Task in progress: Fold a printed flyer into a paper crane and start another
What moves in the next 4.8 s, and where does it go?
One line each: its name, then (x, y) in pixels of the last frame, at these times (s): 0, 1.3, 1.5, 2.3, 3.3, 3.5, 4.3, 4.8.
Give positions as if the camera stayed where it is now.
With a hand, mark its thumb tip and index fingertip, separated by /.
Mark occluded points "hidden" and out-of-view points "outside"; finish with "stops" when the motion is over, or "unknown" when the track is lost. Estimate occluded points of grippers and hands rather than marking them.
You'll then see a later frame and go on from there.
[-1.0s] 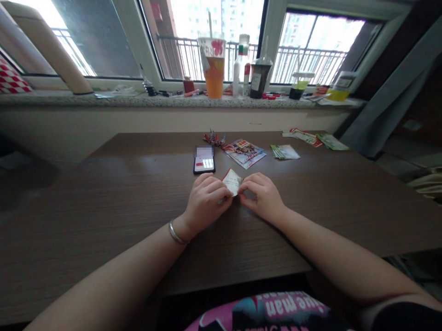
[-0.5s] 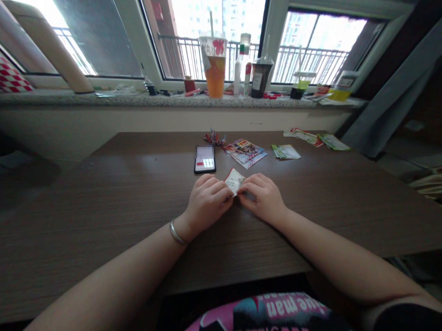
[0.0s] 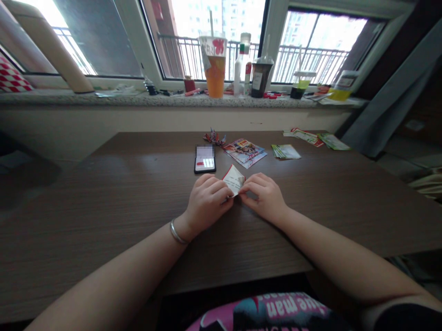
left hand: (232, 194)/(229, 198) (232, 194)/(228, 198) (231, 193)/(227, 197) (231, 194)/(229, 198) (228, 190)/(225, 192) (227, 189)/(223, 191) (219, 182)/(222, 182) (217, 184)/(218, 177)
right hand: (242, 193)/(241, 195) (244, 192)/(241, 193) (247, 188)/(245, 189) (242, 193)/(242, 196) (244, 190)/(244, 194) (247, 190)/(246, 193) (247, 191)/(245, 193) (249, 186)/(243, 180)

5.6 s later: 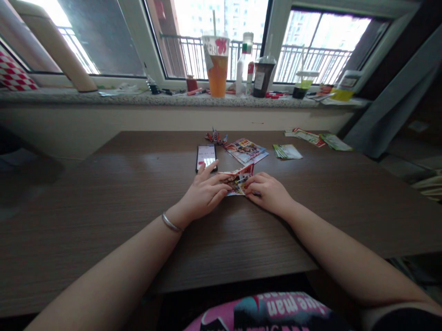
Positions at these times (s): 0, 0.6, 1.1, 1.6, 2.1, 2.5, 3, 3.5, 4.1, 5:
folded printed paper flyer: (238, 182) (237, 183) (237, 184) (239, 184) (239, 183) (239, 180) (240, 181) (241, 184) (241, 189) (239, 192)
left hand: (225, 191)/(234, 190) (228, 199)/(237, 193) (231, 205)/(238, 201) (233, 205)/(239, 202) (234, 207)/(241, 202) (233, 207)/(241, 202) (233, 206)/(243, 201) (232, 202)/(243, 193) (234, 206)/(242, 199) (235, 211)/(241, 210)
right hand: (248, 194)/(247, 197) (248, 193)/(247, 196) (247, 190)/(248, 192) (247, 185)/(250, 182) (248, 183)/(252, 181) (250, 182)/(255, 183) (252, 180)/(256, 179) (251, 182)/(251, 173) (250, 182)/(247, 176) (249, 184)/(244, 184)

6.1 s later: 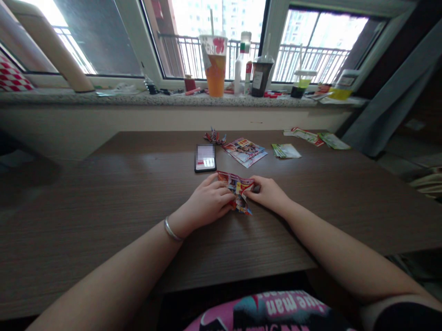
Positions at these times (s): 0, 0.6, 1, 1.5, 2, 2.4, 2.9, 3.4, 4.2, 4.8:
folded printed paper flyer: (237, 190) (235, 190) (234, 190) (229, 189) (229, 184) (231, 184) (229, 185) (233, 185) stops
left hand: (232, 206)/(235, 201) (237, 213)/(238, 176) (236, 211)/(235, 170) (233, 200)/(230, 166) (232, 194)/(232, 174) (234, 193)/(232, 181) (234, 189)/(229, 185) (235, 189)/(233, 186) (235, 191)/(233, 189) (232, 187)/(231, 186)

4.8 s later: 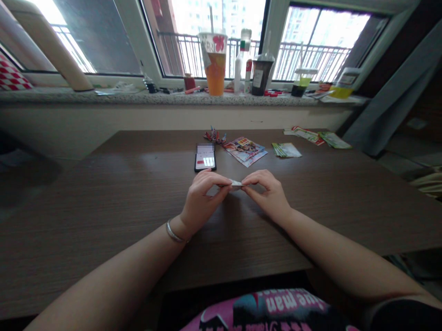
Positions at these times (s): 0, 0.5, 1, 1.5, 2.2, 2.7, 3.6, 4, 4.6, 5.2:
folded printed paper flyer: (235, 185) (234, 185) (234, 185) (236, 184) (235, 184) (234, 183) (235, 181) (237, 174) (233, 177) (234, 180)
left hand: (231, 187)/(230, 186) (229, 187)/(231, 188) (231, 189)/(232, 190) (234, 191)/(233, 193) (232, 192)/(232, 196) (232, 190)/(229, 194) (233, 191)/(231, 192) (224, 183)/(225, 177) (222, 185)/(225, 181) (226, 190)/(231, 177)

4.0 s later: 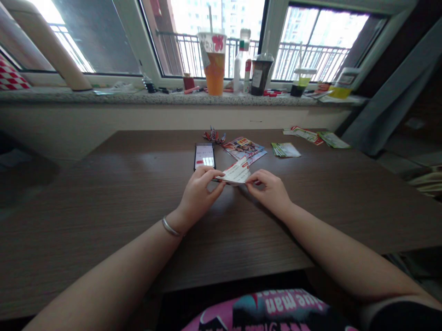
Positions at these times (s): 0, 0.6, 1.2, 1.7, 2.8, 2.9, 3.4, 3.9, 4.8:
folded printed paper flyer: (236, 173) (232, 176) (233, 180) (231, 188) (234, 191) (235, 192) (236, 189) (237, 189) (236, 184)
left hand: (223, 182)/(224, 177) (221, 184)/(224, 180) (225, 189)/(230, 176) (222, 188)/(223, 185) (229, 206)/(239, 202) (229, 206)/(240, 202) (231, 207)/(241, 203) (230, 209)/(242, 201) (229, 198)/(237, 188)
right hand: (249, 184)/(247, 186) (246, 185)/(243, 183) (247, 185)/(245, 186) (246, 196)/(242, 200) (245, 191)/(243, 192) (245, 190)/(243, 188) (244, 186)/(246, 172) (243, 184)/(245, 178) (247, 179)/(250, 174)

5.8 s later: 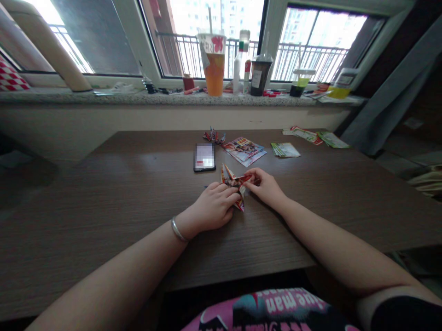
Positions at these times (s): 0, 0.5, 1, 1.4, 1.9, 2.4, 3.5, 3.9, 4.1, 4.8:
folded printed paper flyer: (238, 186) (238, 188) (237, 195) (236, 191) (232, 182) (232, 184) (240, 190) (244, 190) stops
left hand: (234, 209)/(242, 201) (236, 206)/(238, 201) (234, 210)/(238, 176) (239, 212)/(239, 173) (239, 204)/(229, 165) (238, 201)/(232, 168) (238, 205)/(238, 188) (239, 215)/(246, 199) stops
right hand: (244, 184)/(244, 177) (245, 183)/(246, 177) (243, 187)/(241, 178) (244, 187)/(244, 179) (245, 188)/(239, 186) (242, 190)/(238, 189) (242, 190)/(246, 184) (250, 188)/(248, 181) (246, 185)/(248, 184) (248, 184)/(251, 186)

